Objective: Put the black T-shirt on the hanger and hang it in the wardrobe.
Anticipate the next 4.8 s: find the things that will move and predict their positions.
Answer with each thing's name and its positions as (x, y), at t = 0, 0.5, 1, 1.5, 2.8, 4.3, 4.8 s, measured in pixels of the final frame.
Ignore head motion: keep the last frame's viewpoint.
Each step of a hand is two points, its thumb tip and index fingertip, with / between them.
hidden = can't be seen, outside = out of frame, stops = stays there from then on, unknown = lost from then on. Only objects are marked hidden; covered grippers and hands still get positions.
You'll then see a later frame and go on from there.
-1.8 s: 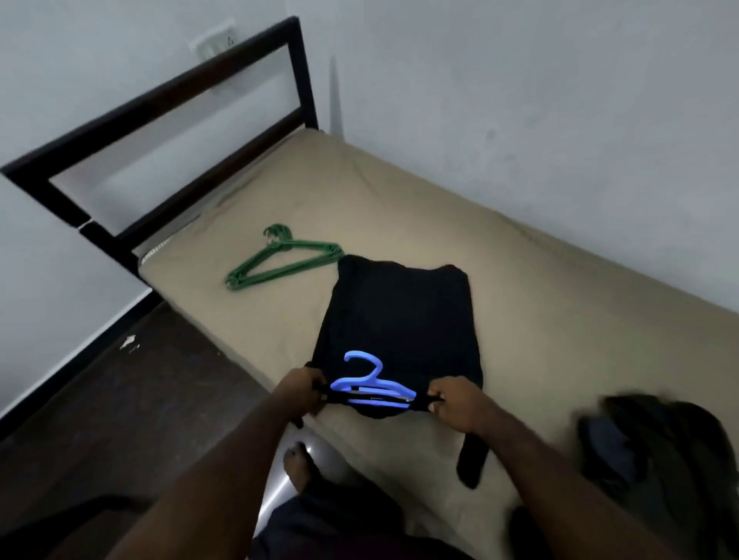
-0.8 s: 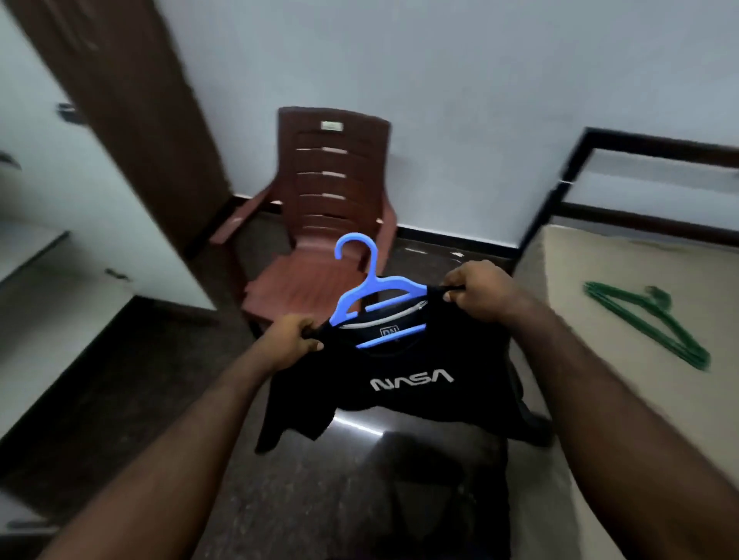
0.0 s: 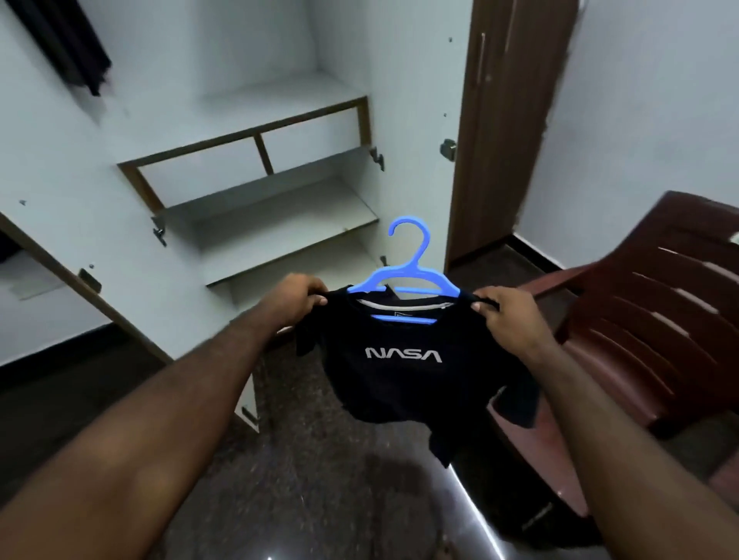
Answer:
black NASA T-shirt: (410, 367) (374, 276) (304, 182) (241, 59) outside outside outside
blue plastic hanger: (406, 277) (350, 197) (277, 90) outside outside outside outside
left hand: (322, 298)/(325, 293) (288, 251)/(282, 242) (215, 140)/(217, 138) outside/(139, 14) outside outside outside
right hand: (476, 303)/(471, 298) (404, 191)/(401, 193) (323, 83)/(317, 85) outside outside outside outside

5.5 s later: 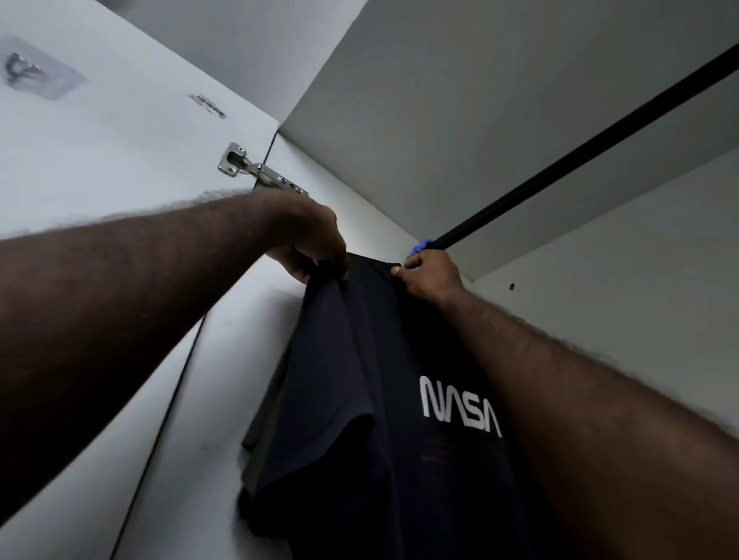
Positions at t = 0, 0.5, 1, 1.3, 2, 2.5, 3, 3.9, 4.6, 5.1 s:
black NASA T-shirt: (410, 433) (397, 432) (417, 474) (425, 492) (458, 518) (452, 499) (453, 481) (444, 476) (446, 474) (441, 464)
blue plastic hanger: (418, 251) (457, 295) (437, 285) (437, 285) (437, 285) (437, 285) (437, 285) (437, 285) (437, 285) (429, 253)
left hand: (341, 278)/(339, 276) (286, 290)/(280, 298) (284, 292)/(285, 277) (313, 362)/(266, 348) (435, 500)/(391, 471) (445, 446)/(413, 449) (516, 388)/(505, 377) (527, 423)/(527, 394) (507, 415)/(509, 390) (449, 296)/(441, 266)
right hand: (396, 269)/(403, 281) (398, 275)/(398, 268) (323, 339)/(340, 290) (322, 375)/(334, 305) (392, 320)/(373, 356) (395, 414)/(407, 412) (558, 413)/(567, 423) (571, 419)/(583, 427) (503, 422)/(500, 421) (432, 284)/(441, 270)

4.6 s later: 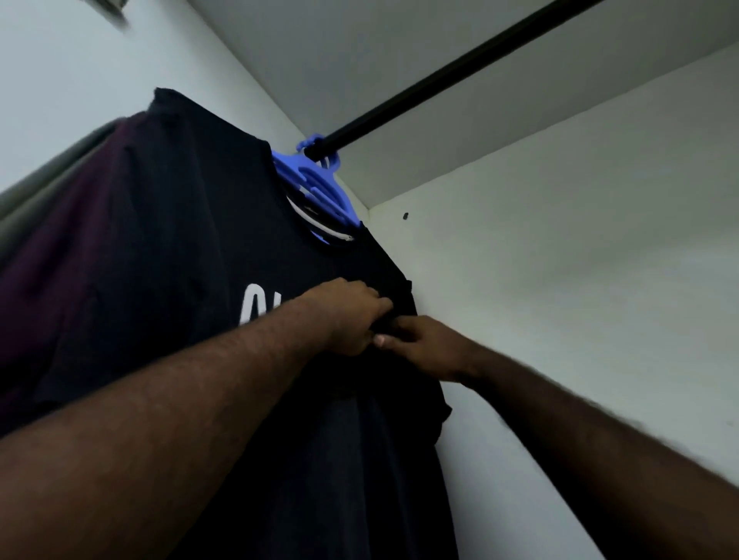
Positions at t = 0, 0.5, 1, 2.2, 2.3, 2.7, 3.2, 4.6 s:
black NASA T-shirt: (306, 393) (301, 381) (281, 405) (283, 555) outside outside outside outside
blue plastic hanger: (318, 181) (312, 136) (306, 175) hidden hidden hidden hidden hidden
left hand: (379, 330)/(384, 307) (328, 186)/(323, 150) (259, 263)/(265, 234) unknown
right hand: (373, 337)/(371, 338) (313, 178)/(329, 171) (308, 223)/(328, 219) outside outside outside outside unknown

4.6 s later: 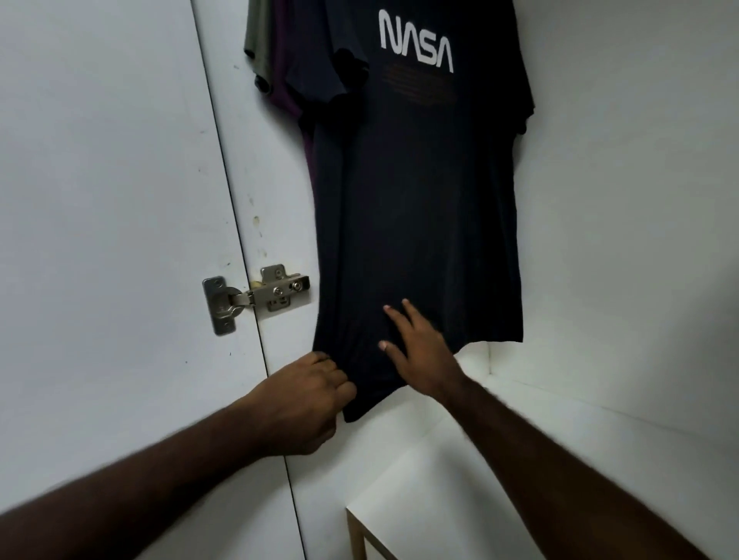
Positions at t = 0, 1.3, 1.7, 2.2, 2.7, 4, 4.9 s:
black NASA T-shirt: (418, 185) (435, 200) (434, 204) (430, 205) (421, 209) (419, 188) (412, 252)
left hand: (328, 418)/(331, 410) (376, 388)/(395, 410) (376, 402)/(379, 386) (396, 398)/(375, 377) (355, 389)/(343, 374) (420, 350)/(401, 351) outside/(533, 556)
right hand: (382, 342)/(388, 304) (407, 389)/(390, 398) (439, 402)/(423, 394) (404, 423)/(396, 419) (438, 397)/(431, 395) (526, 337)/(536, 336) outside

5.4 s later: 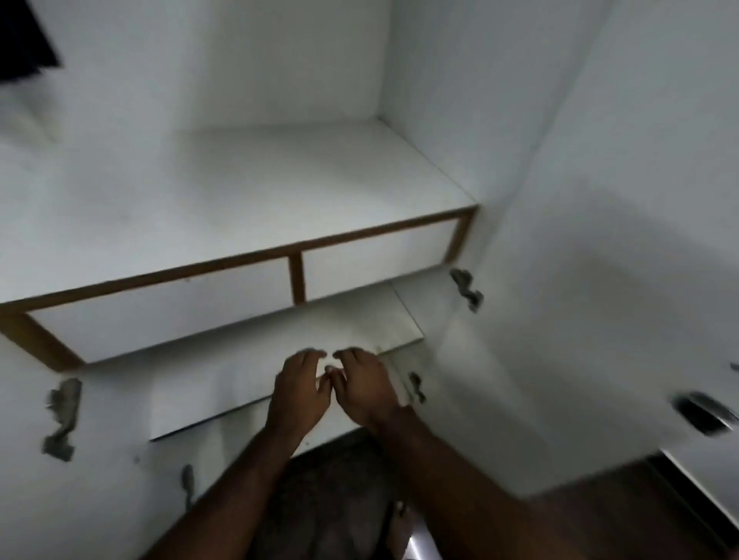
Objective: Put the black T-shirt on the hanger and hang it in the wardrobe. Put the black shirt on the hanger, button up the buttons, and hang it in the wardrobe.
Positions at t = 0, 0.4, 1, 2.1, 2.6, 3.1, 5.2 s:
left hand: (333, 384)/(333, 368) outside unknown
right hand: (337, 373)/(343, 366) outside unknown

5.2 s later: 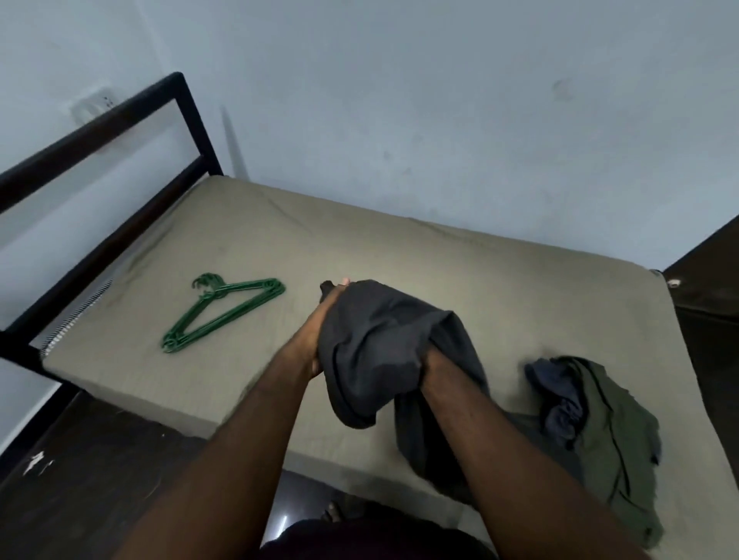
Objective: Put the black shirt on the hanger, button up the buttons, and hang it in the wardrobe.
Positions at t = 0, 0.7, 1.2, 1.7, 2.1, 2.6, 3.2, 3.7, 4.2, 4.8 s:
black button-up shirt: hidden (420, 357) (422, 339) (431, 358) (428, 373) (445, 380) (429, 365) (413, 375) (365, 305) (288, 180)

